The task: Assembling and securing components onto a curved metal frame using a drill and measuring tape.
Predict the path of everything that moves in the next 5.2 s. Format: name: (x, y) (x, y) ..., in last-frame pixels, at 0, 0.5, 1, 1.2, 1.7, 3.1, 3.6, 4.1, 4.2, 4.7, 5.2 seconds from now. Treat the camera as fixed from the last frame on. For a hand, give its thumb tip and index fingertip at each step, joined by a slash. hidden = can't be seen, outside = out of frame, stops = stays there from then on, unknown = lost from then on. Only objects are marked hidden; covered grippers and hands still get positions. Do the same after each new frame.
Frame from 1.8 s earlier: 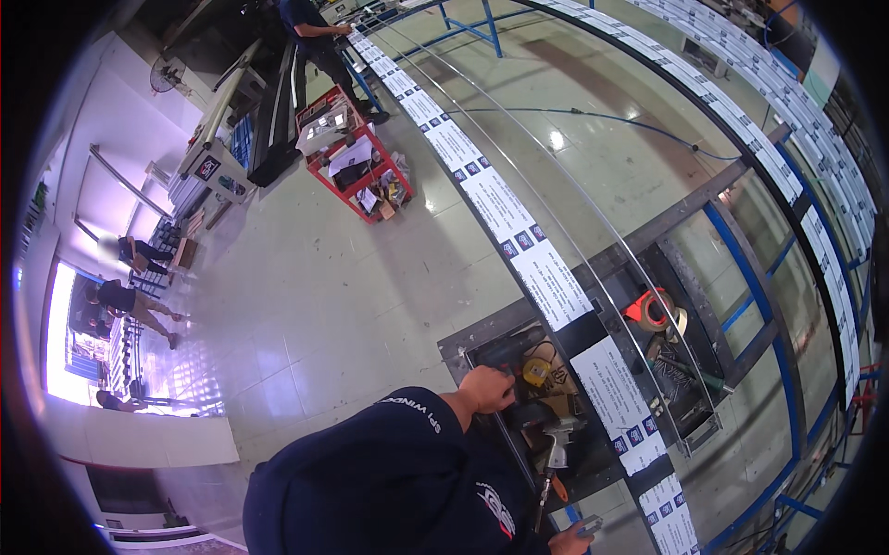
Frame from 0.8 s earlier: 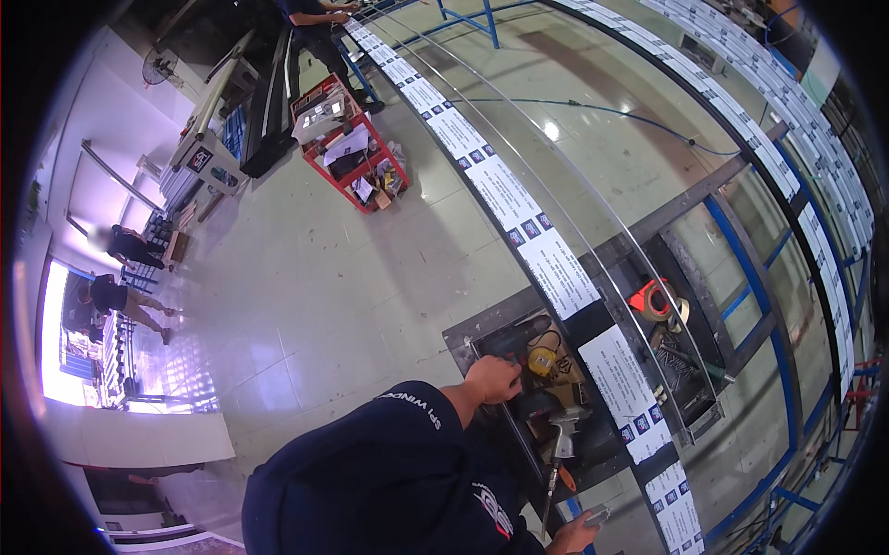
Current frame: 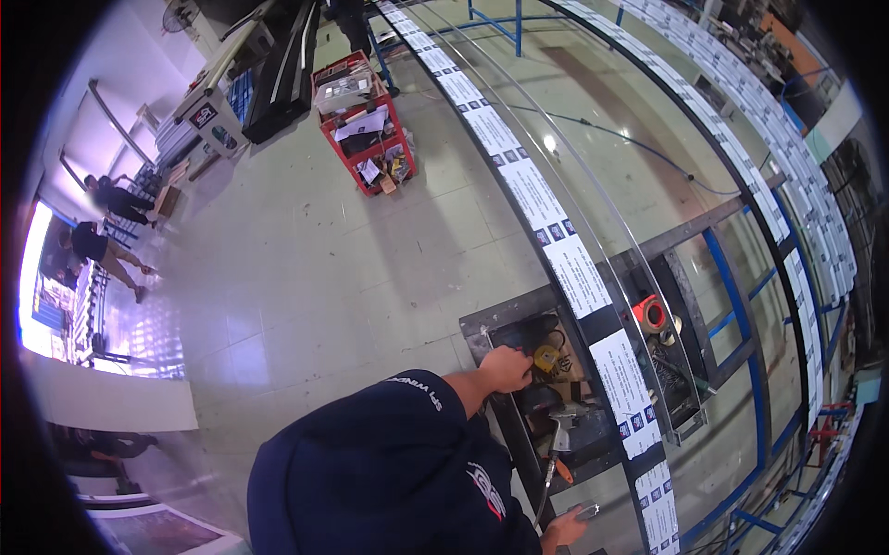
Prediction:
short aluminium profile piece: (588, 512) (596, 532) (442, 446) (432, 412) (414, 328) (287, 94) (296, 80) (285, 70) (279, 70) (272, 74) (267, 71)
left hand: (529, 374)/(522, 366) (385, 351)/(383, 341) (325, 384)/(326, 382) (332, 371)/(335, 367) (273, 335)/(276, 338) (247, 162)/(249, 166) (265, 94)/(267, 97) (277, 70)/(283, 77) (273, 68)/(280, 75) (267, 70)/(272, 72) (263, 67)/(268, 68)
right hand: (582, 505)/(581, 519) (590, 524)/(591, 519) (429, 442)/(437, 444) (421, 420)/(438, 412) (405, 332)/(415, 340) (281, 97)/(290, 97) (292, 81)/(297, 83) (286, 72)/(287, 75) (279, 72)/(281, 74) (272, 79)/(280, 72) (264, 76)/(270, 73)

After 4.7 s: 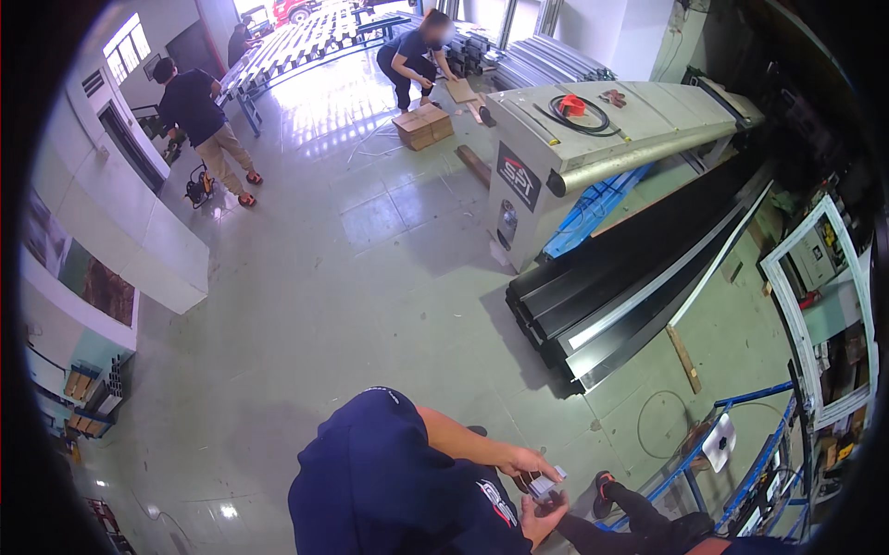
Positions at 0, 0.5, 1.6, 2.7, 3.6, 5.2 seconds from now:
short aluminium profile piece: (546, 490) (548, 488) outside outside outside outside
left hand: (559, 479)/(555, 485) (562, 482)/(555, 493) outside outside outside outside
right hand: (526, 501)/(559, 493) (534, 485)/(557, 477) outside outside outside outside

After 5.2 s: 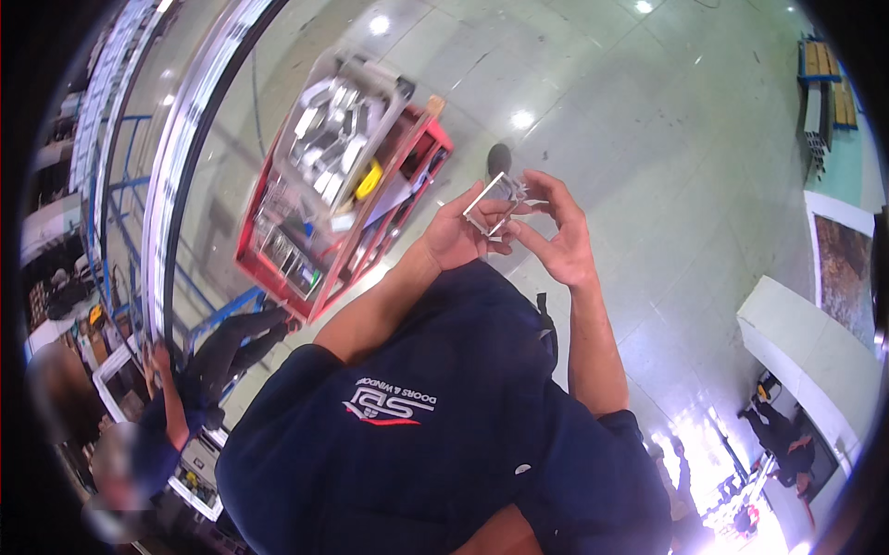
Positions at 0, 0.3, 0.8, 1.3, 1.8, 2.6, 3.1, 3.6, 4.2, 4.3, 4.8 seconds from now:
short aluminium profile piece: (496, 205) (566, 73) outside outside hidden hidden hidden hidden hidden hidden hidden
long clear template strip with metal edges: (282, 20) (282, 20) (282, 20) (282, 20) outside hidden hidden hidden hidden hidden hidden
left hand: (472, 178)/(522, 204) (547, 58)/(573, 95) outside outside unknown
right hand: (509, 230)/(525, 174) (583, 81)/(589, 40) outside outside unknown

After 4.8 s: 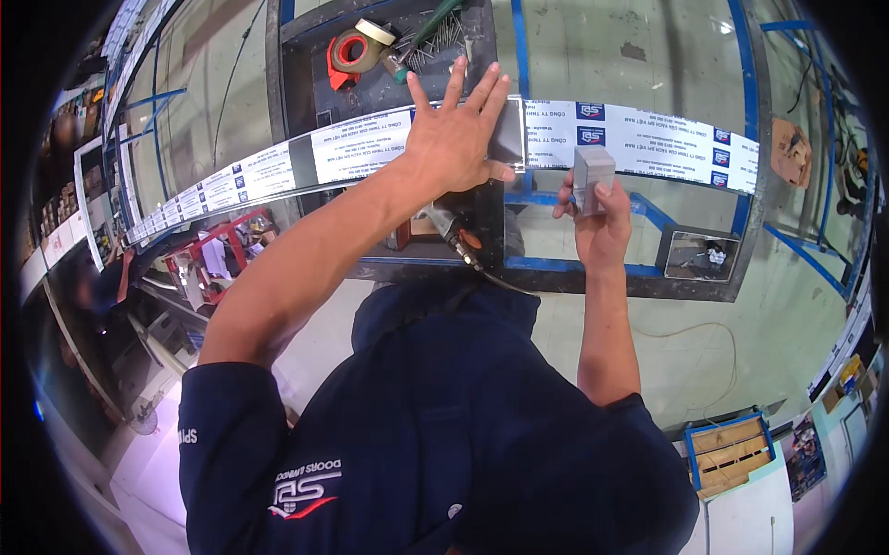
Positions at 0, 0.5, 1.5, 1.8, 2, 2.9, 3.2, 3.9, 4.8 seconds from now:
short aluminium profile piece: (593, 178) (495, 151) (505, 129) (499, 127) (500, 130) stops
right hand: (599, 184)/(580, 166) (534, 158)/(488, 137) (499, 135)/(538, 141) (492, 135)/(531, 136) (491, 134)/(529, 132) (519, 126)/(538, 137) (520, 129)/(538, 136) (521, 126)/(538, 134) (512, 131)/(536, 150)

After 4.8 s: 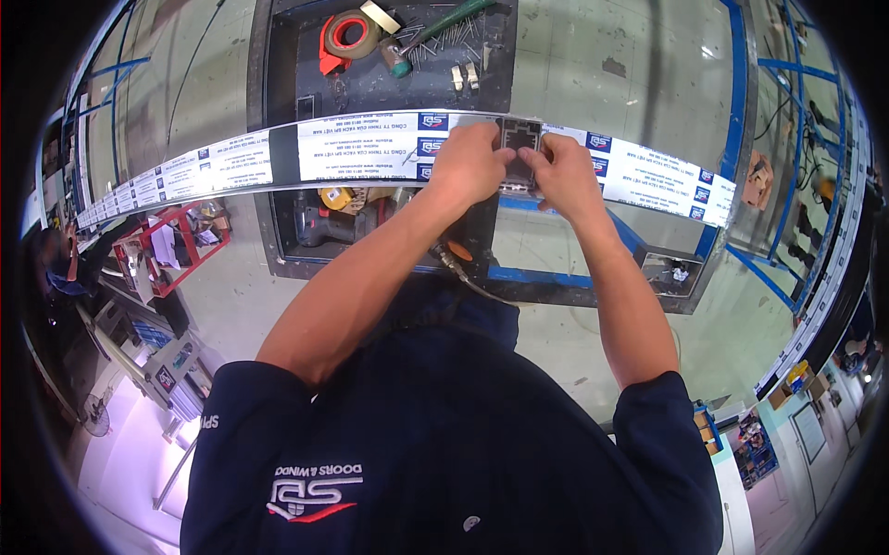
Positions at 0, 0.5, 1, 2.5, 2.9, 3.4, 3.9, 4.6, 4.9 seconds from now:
long clear template strip with metal edges: (257, 158) (265, 157) (270, 170) (232, 174) (232, 174) (232, 174) (241, 169) stops
left hand: (508, 151)/(491, 149) (508, 134)/(490, 137) (506, 168)/(489, 150) (362, 177)/(362, 171) (373, 183)/(371, 173) (474, 146)/(473, 133) (512, 119)/(509, 110) (533, 107)/(528, 100) (527, 127)/(531, 108)
right hand: (519, 149)/(539, 170) (524, 131)/(538, 145) (526, 165)/(539, 155) (567, 202)/(568, 201) (548, 300)/(548, 301) (546, 264)/(551, 261) (625, 265)/(624, 264) (602, 252)/(603, 251) (604, 245)/(605, 242)

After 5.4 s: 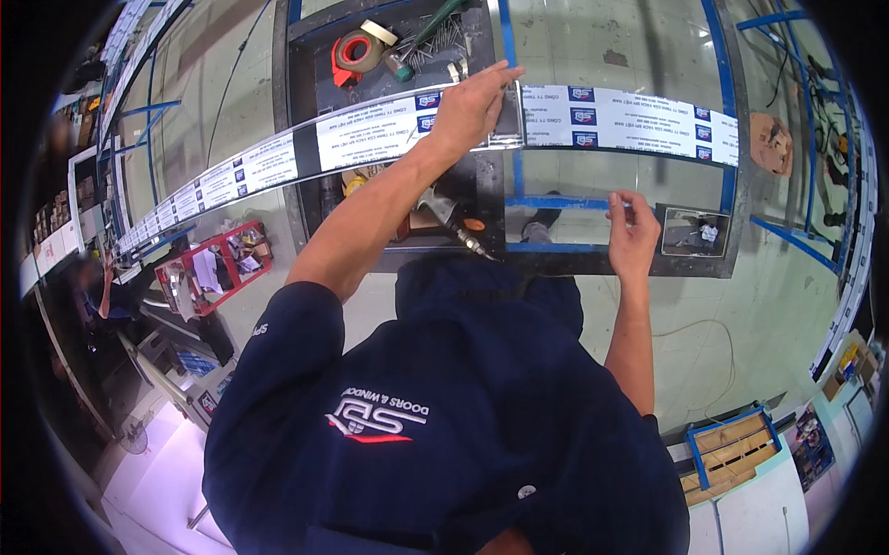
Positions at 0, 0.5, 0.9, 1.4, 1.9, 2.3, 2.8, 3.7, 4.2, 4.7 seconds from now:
short aluminium profile piece: (506, 115) (506, 115) (510, 118) (510, 117) (511, 115) (502, 116) (500, 111) (509, 118) (515, 129) (521, 134)
long clear template strip with metal edges: (272, 158) (267, 160) (257, 167) (271, 161) (274, 162) (262, 168) (265, 167) (282, 154) (304, 150) (307, 151)
black and red cordless drill: (330, 223) (330, 223) (330, 223) (368, 221) (411, 220) (516, 302) (634, 290) (605, 195) (594, 169) (539, 141)
left hand: (500, 93)/(516, 74) (516, 92)/(518, 75) (525, 92)/(528, 84) (497, 122)/(528, 81) (501, 97)/(520, 79) (505, 92)/(510, 80) (500, 77)/(502, 73) (512, 148)/(516, 77) (508, 145)/(518, 85) (518, 143)/(521, 85)
right hand: (613, 198)/(615, 196) (567, 207)/(571, 204) (402, 240)/(400, 220) (357, 204)/(367, 183) (377, 249)/(374, 227) (531, 315)/(530, 286) (607, 303)/(613, 283) (617, 272)/(632, 248) (626, 263)/(657, 218) (598, 222)/(599, 189)

